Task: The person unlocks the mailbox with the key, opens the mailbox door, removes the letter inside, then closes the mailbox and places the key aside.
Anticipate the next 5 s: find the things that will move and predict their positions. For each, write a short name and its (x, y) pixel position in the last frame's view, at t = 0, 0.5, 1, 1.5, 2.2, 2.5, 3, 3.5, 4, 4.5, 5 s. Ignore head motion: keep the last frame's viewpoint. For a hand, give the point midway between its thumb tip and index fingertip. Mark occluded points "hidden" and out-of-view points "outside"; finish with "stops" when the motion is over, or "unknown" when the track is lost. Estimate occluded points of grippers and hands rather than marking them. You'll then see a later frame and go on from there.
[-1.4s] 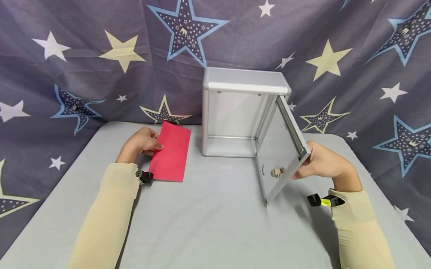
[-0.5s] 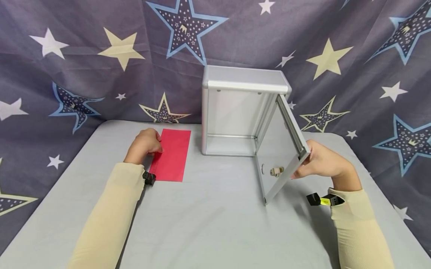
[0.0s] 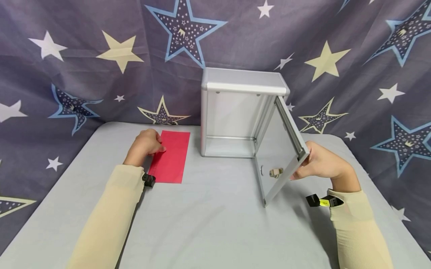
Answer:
red envelope: (170, 156) (173, 166) stops
silver-framed mailbox door: (277, 149) (276, 148) (274, 150) (271, 150) (266, 149) (260, 149) (256, 146) (252, 143) (246, 138) (242, 134) (241, 130)
black-headed keys on a ring: hidden hidden hidden (280, 176) (269, 175) (259, 171) (252, 167) (243, 163) (231, 155) (224, 146) (220, 139)
left hand: (158, 147) (167, 132) (185, 122) (194, 124) stops
right hand: (285, 174) (284, 174) (281, 176) (276, 177) (267, 177) (258, 175) (250, 170) (241, 166) (228, 159) (219, 151) (215, 146)

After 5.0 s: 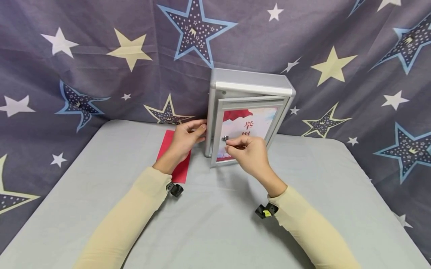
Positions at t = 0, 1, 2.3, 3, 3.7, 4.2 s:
black-headed keys on a ring: (226, 139) (224, 129) stops
right hand: (221, 145) (216, 135) (216, 135) (217, 138) stops

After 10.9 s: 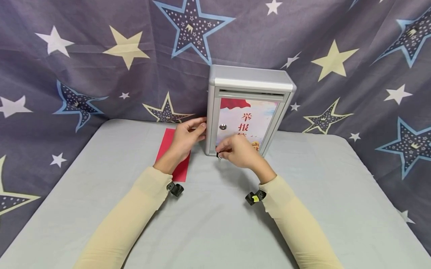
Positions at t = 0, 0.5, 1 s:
black-headed keys on a ring: (219, 156) (223, 162) (226, 166)
right hand: (213, 153) (218, 160) (222, 163)

